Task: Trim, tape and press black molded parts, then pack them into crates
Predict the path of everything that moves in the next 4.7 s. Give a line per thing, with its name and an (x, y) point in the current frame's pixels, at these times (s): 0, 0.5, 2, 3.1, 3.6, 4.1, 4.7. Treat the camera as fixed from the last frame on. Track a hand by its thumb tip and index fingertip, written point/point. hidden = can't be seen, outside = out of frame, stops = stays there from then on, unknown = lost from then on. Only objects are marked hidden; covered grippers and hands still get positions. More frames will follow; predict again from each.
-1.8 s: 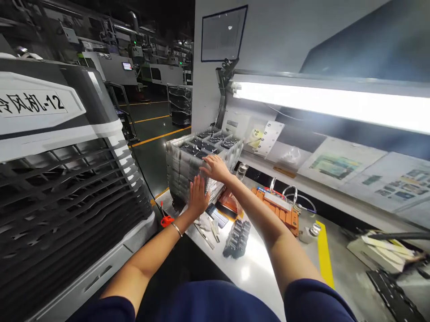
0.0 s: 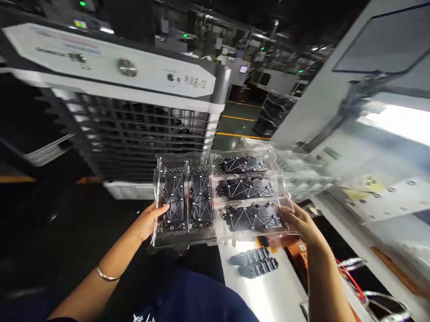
clear tray filled with black parts: (218, 197) (31, 268) outside outside hidden hidden hidden
left hand: (171, 207)/(169, 202) outside unknown
right hand: (274, 210)/(272, 197) (141, 221)/(150, 202) outside (18, 290)/(16, 292) (158, 280)/(157, 275) (242, 197)/(244, 193) (263, 170)/(266, 175)

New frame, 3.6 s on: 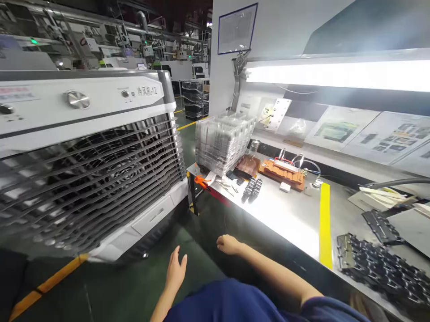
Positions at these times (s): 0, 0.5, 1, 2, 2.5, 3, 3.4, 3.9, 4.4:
clear plastic compartment tray: (227, 124) (227, 124) (223, 123) (214, 62) (196, 83) (218, 68) (223, 119) (221, 124) (227, 126)
left hand: (182, 255)/(178, 246) (215, 186)/(214, 180) (234, 149)/(229, 141) (233, 152)/(231, 148) (234, 153)/(234, 147) (231, 150)/(230, 140) (222, 125)/(221, 125) (231, 129)/(230, 132) (250, 158)/(249, 163)
right hand: (220, 247)/(216, 247) (229, 156)/(227, 153) (226, 134)/(229, 136) (230, 74)/(233, 81) (224, 81)/(224, 88) (234, 86)/(236, 92) (232, 124)/(230, 127) (245, 148)/(244, 144) (253, 168)/(251, 170)

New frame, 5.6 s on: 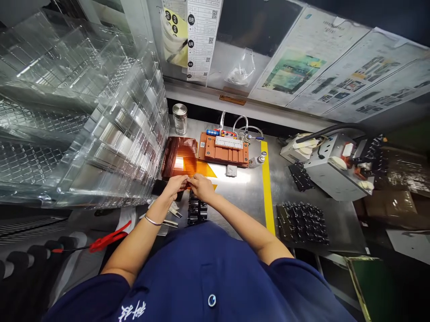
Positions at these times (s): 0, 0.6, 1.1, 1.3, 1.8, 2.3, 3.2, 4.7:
amber tape strip: (200, 170) (200, 172) (202, 173) (202, 173) (190, 170) (198, 171) (193, 177) (240, 175)
left hand: (191, 176)/(189, 179) (190, 181)/(188, 182) (191, 180)/(188, 181) (191, 181)/(188, 183) (190, 180)/(189, 182) (187, 180)/(183, 179) (192, 194)/(190, 195) (167, 185)/(167, 187)
right hand: (189, 183)/(186, 181) (189, 186)/(188, 186) (187, 186)/(189, 185) (188, 186)/(189, 187) (188, 181)/(191, 183) (186, 187)/(183, 179) (191, 193)/(186, 193) (254, 179)/(254, 182)

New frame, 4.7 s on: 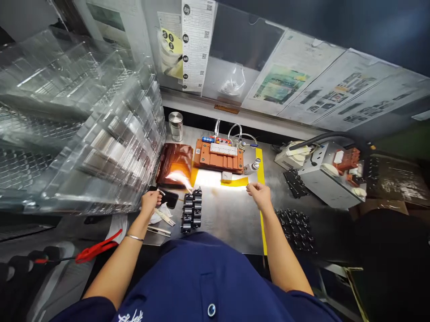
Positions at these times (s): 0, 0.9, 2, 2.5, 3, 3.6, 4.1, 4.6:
black ribbed molded part: (197, 208) (197, 208) (197, 208) (197, 208) (197, 208) (199, 204) (221, 165) (223, 158)
amber tape strip: (233, 182) (244, 171) (227, 150) (226, 149) (226, 149) (225, 151) (225, 151) hidden
left hand: (160, 191)/(161, 193) (255, 146)/(256, 147) (216, 151)/(213, 152) (213, 150)/(211, 150) (213, 150)/(210, 151) (179, 168)/(172, 162) (218, 167)/(220, 163) (219, 158)/(221, 155)
right hand: (247, 186)/(247, 188) (246, 184)/(242, 185) (238, 158)/(239, 158) (237, 157)/(238, 157) (237, 156)/(239, 157) (197, 212)/(199, 207) (229, 169)/(224, 165) (255, 152)/(252, 153)

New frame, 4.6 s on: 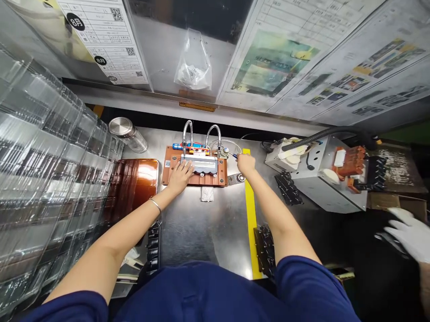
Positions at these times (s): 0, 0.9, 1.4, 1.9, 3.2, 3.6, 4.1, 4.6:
black ribbed molded part: (200, 167) (199, 212) (66, 264) hidden hidden hidden hidden hidden
amber tape strip: hidden hidden hidden hidden (115, 268) (86, 277) (124, 252) (224, 235)
left hand: (192, 173)/(195, 168) (175, 231)/(182, 224) unknown
right hand: (239, 159)/(236, 159) (207, 222)/(203, 211) (226, 163)/(223, 165) (230, 159)/(230, 160) (124, 264)/(123, 248) (88, 295)/(110, 281) (145, 241)/(154, 233) (218, 236)/(216, 235)

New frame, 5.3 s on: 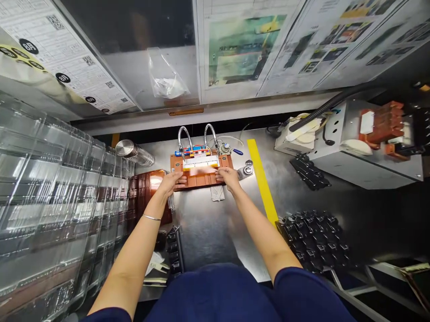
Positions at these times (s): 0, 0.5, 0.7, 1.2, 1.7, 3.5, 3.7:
black ribbed molded part: (175, 251) (175, 251) (175, 251) (175, 251) (172, 249) (202, 178) (204, 210)
left hand: (184, 173)/(182, 176) (184, 169)/(181, 171) (184, 169)/(181, 171) (184, 169)/(182, 171) (174, 191)/(174, 191) unknown
right hand: (217, 171)/(218, 170) (218, 167)/(219, 168) (218, 167)/(219, 168) (218, 166)/(221, 168) (164, 270)/(175, 239) (218, 184)/(219, 170) (225, 210)/(217, 200)

